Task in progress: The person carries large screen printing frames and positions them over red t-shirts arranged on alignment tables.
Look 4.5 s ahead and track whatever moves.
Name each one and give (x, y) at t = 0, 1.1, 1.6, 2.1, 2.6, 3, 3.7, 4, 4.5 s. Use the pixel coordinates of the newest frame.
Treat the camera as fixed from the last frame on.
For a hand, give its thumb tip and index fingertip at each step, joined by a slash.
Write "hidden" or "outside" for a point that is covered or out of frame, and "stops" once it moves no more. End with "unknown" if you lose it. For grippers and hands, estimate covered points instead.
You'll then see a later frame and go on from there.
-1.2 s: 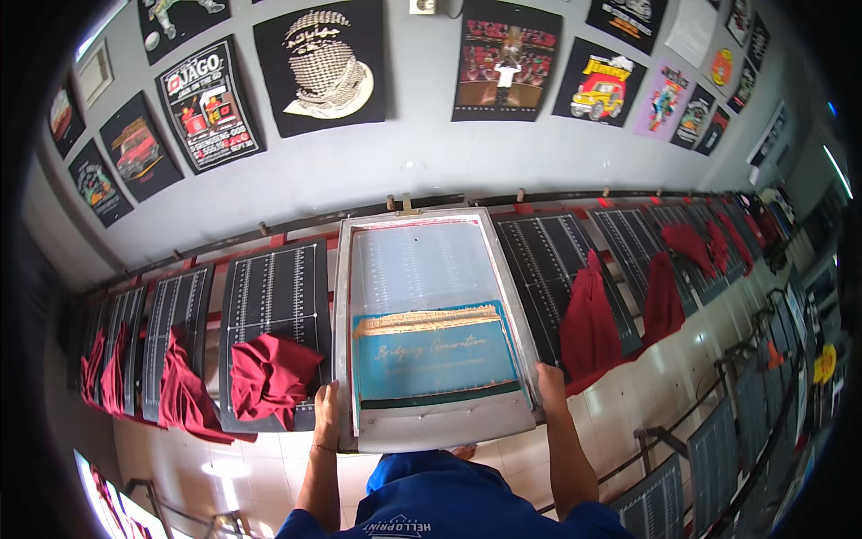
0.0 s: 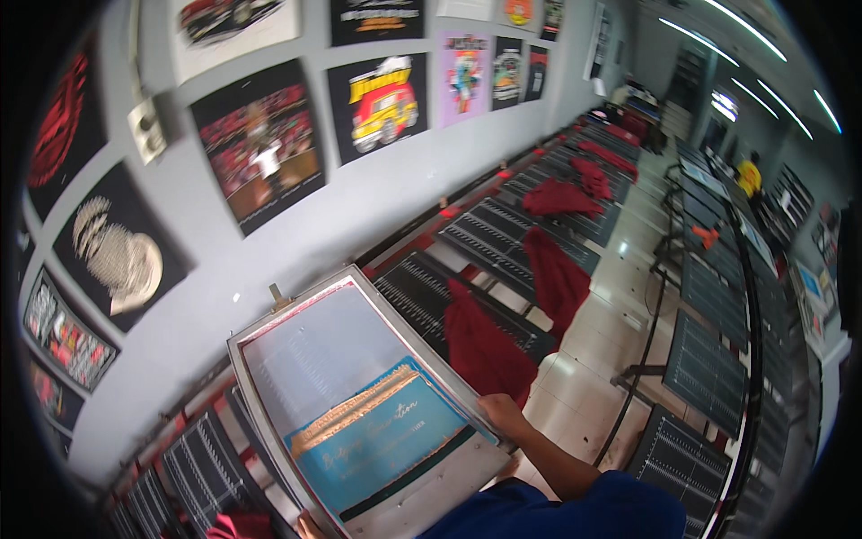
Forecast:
metal screen printing frame with teal stencil and orange ink: (361, 407) (660, 228) (654, 187) (652, 163) (660, 152) (669, 153) (697, 169) stops
left hand: (304, 498)/(313, 501) (603, 229)/(600, 236) (616, 185)/(616, 190) (623, 163)/(624, 167) (634, 147)/(635, 151) (645, 146)/(645, 149) (680, 157)/(678, 159) (688, 161)/(685, 163) (691, 164)/(688, 167)
right hand: (481, 400)/(481, 408) (700, 279)/(695, 285) (687, 229)/(683, 232) (685, 191)/(682, 195) (685, 177)/(683, 180) (690, 177)/(688, 179) stops

